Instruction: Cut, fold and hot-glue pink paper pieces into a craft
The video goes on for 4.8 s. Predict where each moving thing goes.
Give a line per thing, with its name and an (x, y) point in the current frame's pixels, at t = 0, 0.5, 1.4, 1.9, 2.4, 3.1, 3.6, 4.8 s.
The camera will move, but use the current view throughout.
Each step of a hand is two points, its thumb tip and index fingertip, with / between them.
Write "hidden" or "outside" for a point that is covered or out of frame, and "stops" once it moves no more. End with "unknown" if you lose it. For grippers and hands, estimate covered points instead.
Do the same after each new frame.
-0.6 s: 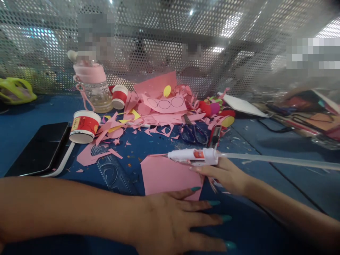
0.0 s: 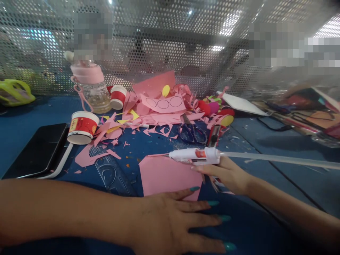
white hot glue gun: (202, 156) (209, 156) (219, 156) (231, 156) hidden hidden hidden (240, 159)
large tapered pink paper sheet: (168, 177) (168, 176) (169, 176) (170, 176) (168, 176) (168, 176) (169, 177) (178, 210)
left hand: outside/(223, 248) outside/(224, 247) outside/(224, 248) outside/(225, 246) outside/(223, 248) outside/(224, 247) outside/(223, 247) (185, 180)/(178, 147)

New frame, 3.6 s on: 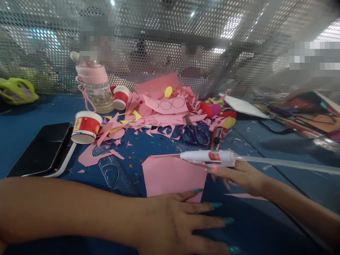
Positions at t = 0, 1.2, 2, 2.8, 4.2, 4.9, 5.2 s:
large tapered pink paper sheet: (172, 178) (182, 212) (178, 208) (178, 210) (177, 215) stops
left hand: outside/(228, 250) (189, 181)/(182, 148) (182, 178)/(178, 146) (182, 179)/(182, 143) (181, 187)/(181, 155) stops

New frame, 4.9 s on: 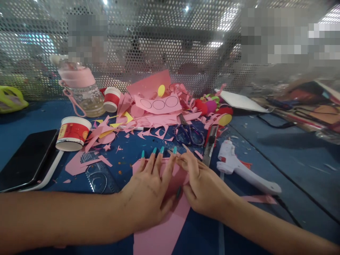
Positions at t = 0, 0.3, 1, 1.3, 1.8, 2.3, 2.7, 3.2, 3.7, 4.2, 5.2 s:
white hot glue gun: (237, 164) (237, 164) (237, 164) (241, 168) (245, 169) (271, 187) stops
large tapered pink paper sheet: (166, 225) (165, 226) (167, 220) (164, 214) (159, 209) (153, 204) (146, 208) (160, 209) (157, 194) (156, 192) (156, 191)
red utility knife: (211, 141) (211, 141) (211, 141) (211, 141) (211, 141) (211, 141) (211, 148) (224, 127) (186, 147) (175, 152) (178, 150)
left hand: (173, 194)/(173, 158) (173, 193)/(172, 157) (177, 192)/(172, 154) (172, 185)/(169, 154) (170, 172)/(165, 141) (167, 167)/(162, 150) (162, 168)/(165, 159) (165, 173)/(169, 167) (185, 244)/(202, 196) (183, 243)/(197, 189) (181, 234)/(199, 193)
right hand: (187, 179)/(174, 152) (187, 179)/(174, 152) (198, 171)/(187, 151) (232, 164)/(232, 160) (242, 174)/(253, 168) (245, 157)/(242, 145) (223, 140)/(209, 137) (222, 125)/(216, 120) (194, 152)/(183, 144) (178, 156)/(167, 147) (186, 150)/(168, 148)

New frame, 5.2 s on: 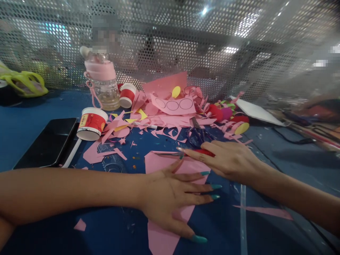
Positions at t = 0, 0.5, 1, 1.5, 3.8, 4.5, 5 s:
red utility knife: (197, 152) (196, 153) (197, 152) (198, 152) (196, 153) (188, 151) (190, 151)

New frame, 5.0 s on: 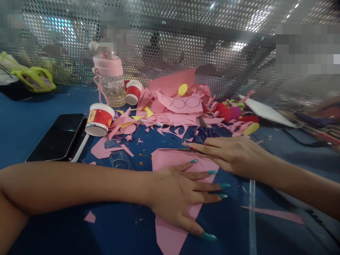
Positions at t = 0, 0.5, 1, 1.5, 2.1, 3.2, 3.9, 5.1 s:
red utility knife: (199, 150) (198, 151) (202, 149) (232, 137) (234, 136) (200, 152) (206, 154) (206, 154)
thin folded pink paper strip: hidden hidden (177, 149) (177, 149) (190, 149) (191, 125) (193, 125) (191, 143)
left hand: (206, 233)/(223, 198) (205, 232)/(223, 198) (207, 236)/(226, 199) (217, 235)/(223, 201) (180, 150)/(183, 146) (205, 129)/(194, 126) (207, 127)/(195, 124) (197, 142)/(198, 143)
right hand: (206, 152)/(189, 147) (210, 153)/(193, 147) (214, 153)/(199, 146) (225, 140)/(221, 116) (228, 142)/(224, 130) (216, 161)/(211, 135) (213, 164)/(206, 153) (198, 135)/(212, 138)

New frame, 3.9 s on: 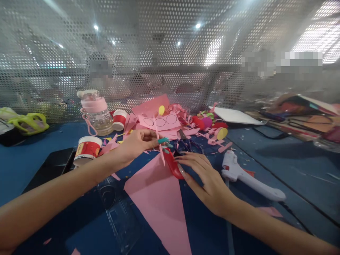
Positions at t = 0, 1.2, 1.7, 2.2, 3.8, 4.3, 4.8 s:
blue-handled scissors: (188, 145) (186, 146) (195, 147) hidden hidden (204, 164) (201, 158)
thin folded pink paper strip: (159, 142) (163, 157) (161, 149) (165, 139) (163, 143) (162, 146) (159, 145)
left hand: (168, 142)/(162, 140) (168, 155)/(170, 155) (165, 149)/(163, 149) (168, 151)/(163, 146) (164, 148)/(169, 149) (162, 151)/(172, 146) (163, 148)/(170, 143)
right hand: (183, 172)/(176, 164) (176, 148)/(186, 148) (190, 146)/(189, 151) unknown

